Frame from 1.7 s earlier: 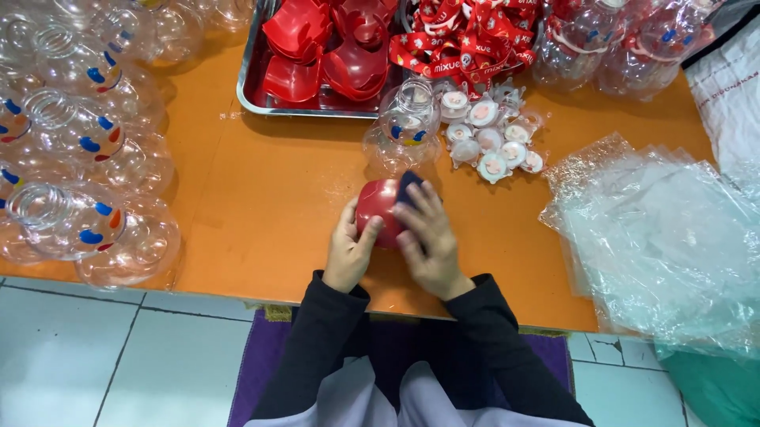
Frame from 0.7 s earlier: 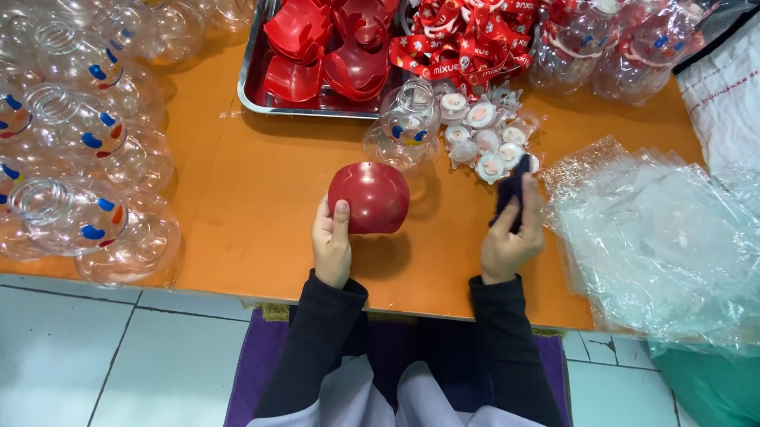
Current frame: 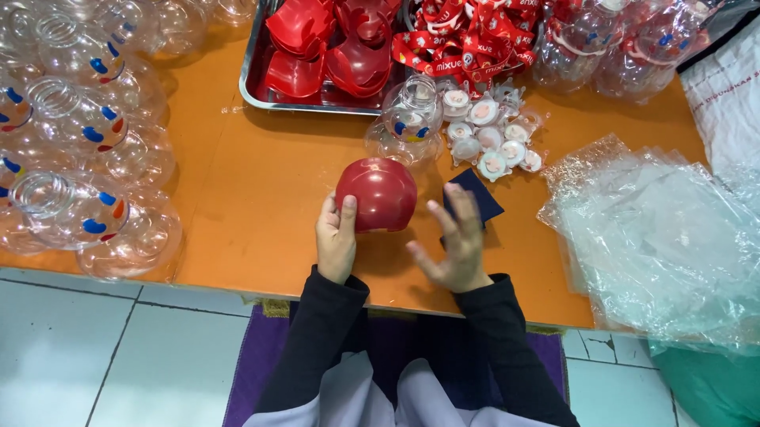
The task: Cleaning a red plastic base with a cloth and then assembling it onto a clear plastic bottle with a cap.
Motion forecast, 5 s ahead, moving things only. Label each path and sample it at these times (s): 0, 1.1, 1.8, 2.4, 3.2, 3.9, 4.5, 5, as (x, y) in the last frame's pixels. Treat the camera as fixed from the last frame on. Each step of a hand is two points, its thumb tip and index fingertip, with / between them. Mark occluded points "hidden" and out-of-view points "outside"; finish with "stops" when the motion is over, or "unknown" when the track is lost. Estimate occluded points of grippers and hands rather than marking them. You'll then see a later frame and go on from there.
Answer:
red plastic base: (376, 195) (521, 132) (527, 132) (465, 131) (398, 160) stops
clear plastic bottle with printed face: (407, 125) (407, 125) (405, 147) (406, 203) (408, 208) (409, 204) (400, 192) (405, 196)
left hand: (349, 195)/(352, 180) (395, 212)/(381, 190) (417, 182)/(385, 128) (415, 248)/(392, 176) (416, 251)/(391, 167) (416, 243)/(389, 169) (416, 230)/(387, 155) (422, 232)/(387, 170)
right hand: (407, 242)/(429, 202) (522, 150)/(568, 130) (528, 160)/(573, 132) (476, 133)/(481, 122) (416, 166)/(419, 136) (415, 170)/(422, 138) (425, 170)/(419, 143) (426, 167)/(418, 140)

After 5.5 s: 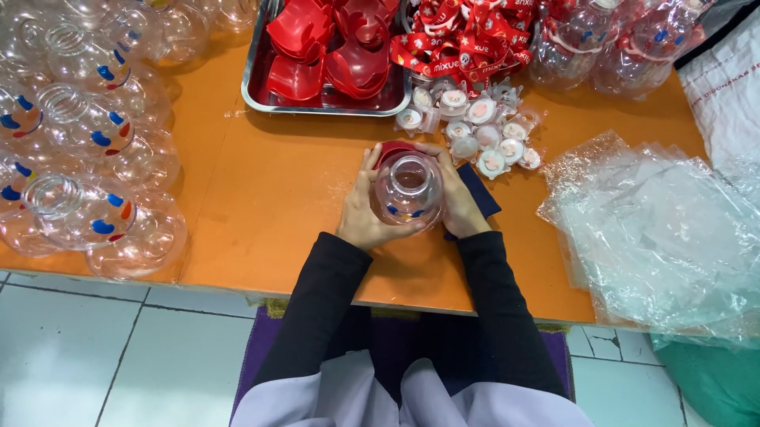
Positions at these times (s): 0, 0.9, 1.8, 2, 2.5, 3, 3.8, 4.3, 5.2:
red plastic base: (399, 161) (397, 180) (407, 199) (408, 198) (402, 186) (394, 178) (394, 179) (390, 175) (393, 173)
clear plastic bottle with printed face: (407, 192) (399, 178) (405, 195) (407, 193) (404, 180) (396, 170) (396, 171) (393, 167) (399, 168)
white and clear bottle cap: (463, 147) (463, 147) (463, 147) (463, 147) (463, 147) (463, 147) (463, 147) (463, 147) (489, 132)
left hand: (426, 226)/(391, 176) (407, 204)/(367, 172) (388, 214)/(364, 164) (392, 215)/(365, 165) (403, 201)/(373, 164) (418, 211)/(367, 153) (417, 212)/(366, 153) (414, 210)/(360, 147) (413, 209)/(358, 143)
right hand: (424, 157)/(413, 141) (433, 171)/(414, 159) (427, 162)/(414, 179) (431, 163)/(418, 178) (449, 166)/(420, 168) (420, 200)/(424, 158) (414, 183)/(425, 152) (444, 169)/(458, 147) (475, 150)/(506, 115)

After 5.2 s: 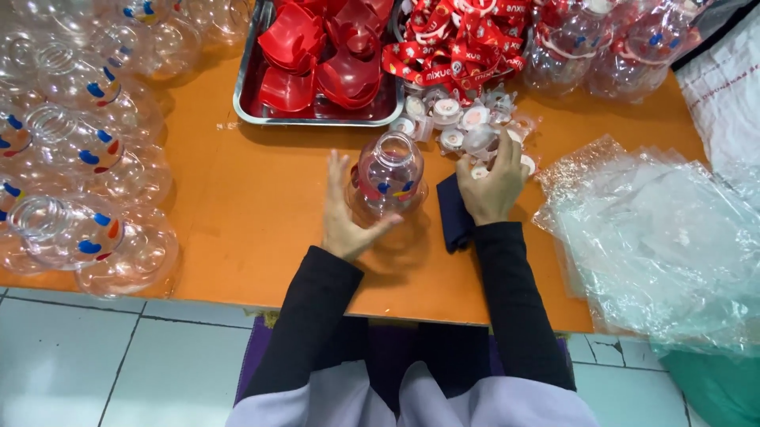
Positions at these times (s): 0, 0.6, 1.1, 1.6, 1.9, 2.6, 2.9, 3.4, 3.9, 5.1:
white and clear bottle cap: (480, 141) (448, 156) (399, 142) (394, 143) (395, 144) stops
left hand: (403, 222)/(347, 156) (423, 178)/(387, 133) (418, 180)/(385, 137) (415, 177)/(383, 137) (420, 182)/(386, 138) (420, 182)/(388, 136) (418, 182)/(388, 138) (419, 180)/(391, 132) (421, 180)/(393, 135) (418, 187)/(389, 133)
right hand: (466, 160)/(496, 124) (441, 171)/(455, 144) (388, 160)/(389, 131) (383, 158)/(389, 133) (383, 161)/(386, 134) (390, 163)/(392, 132) stops

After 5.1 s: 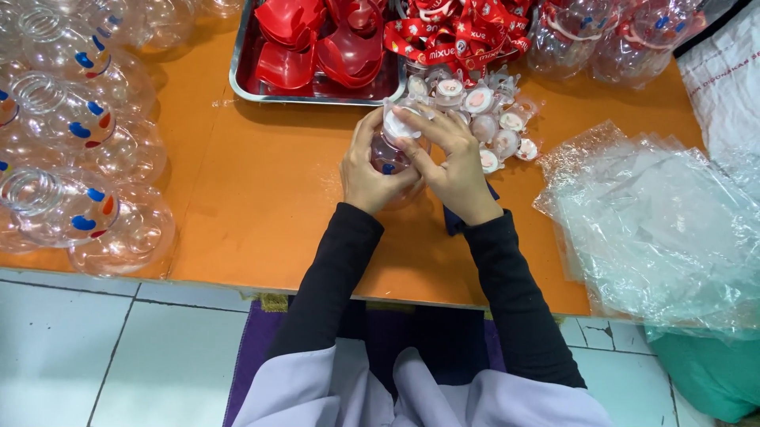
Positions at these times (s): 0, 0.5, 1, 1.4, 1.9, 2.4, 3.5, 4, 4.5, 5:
right hand: (398, 141)/(393, 111) (395, 142)/(395, 113) (410, 128)/(407, 100) (397, 139)/(394, 111) (393, 143)/(397, 114) (395, 141)/(395, 113) (393, 142)/(398, 115) (386, 133)/(403, 114) (393, 143)/(389, 82) (376, 123)/(407, 106)

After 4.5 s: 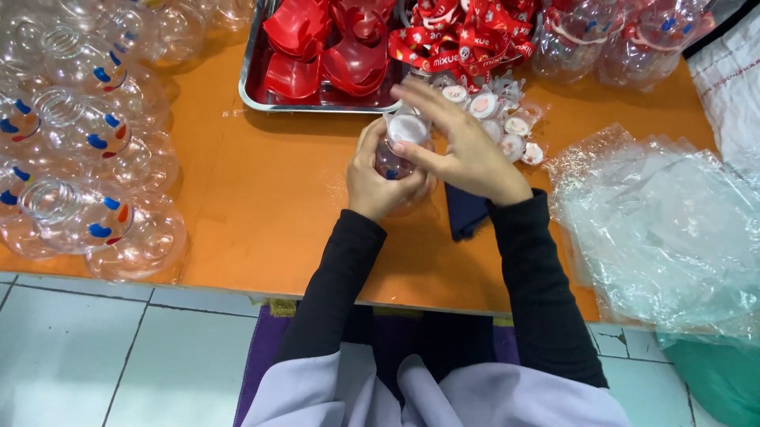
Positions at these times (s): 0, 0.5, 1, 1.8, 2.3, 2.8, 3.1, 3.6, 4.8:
right hand: (395, 149)/(390, 90) (379, 129)/(410, 112) (392, 148)/(393, 85) (375, 165)/(408, 90) (383, 136)/(423, 114) (388, 149)/(395, 101) (378, 136)/(423, 108) (392, 145)/(390, 99) (382, 145)/(419, 122)

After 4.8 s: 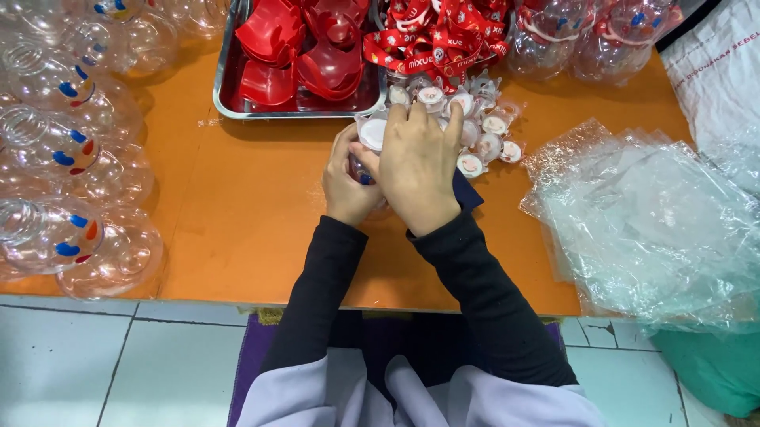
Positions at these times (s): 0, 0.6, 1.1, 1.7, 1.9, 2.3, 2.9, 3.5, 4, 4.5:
white and clear bottle cap: (376, 133) (376, 133) (379, 133) (379, 133) (377, 134) (378, 131) (381, 130) (507, 123) (497, 129) (496, 127)
right hand: (360, 149)/(395, 125) (361, 153)/(370, 117) (355, 158)/(379, 87) (353, 145)/(396, 119) (355, 151)/(392, 118) (369, 150)/(369, 121) (370, 148)/(373, 117) (490, 129)/(510, 128) (486, 148)/(482, 139) (454, 177)/(471, 161)

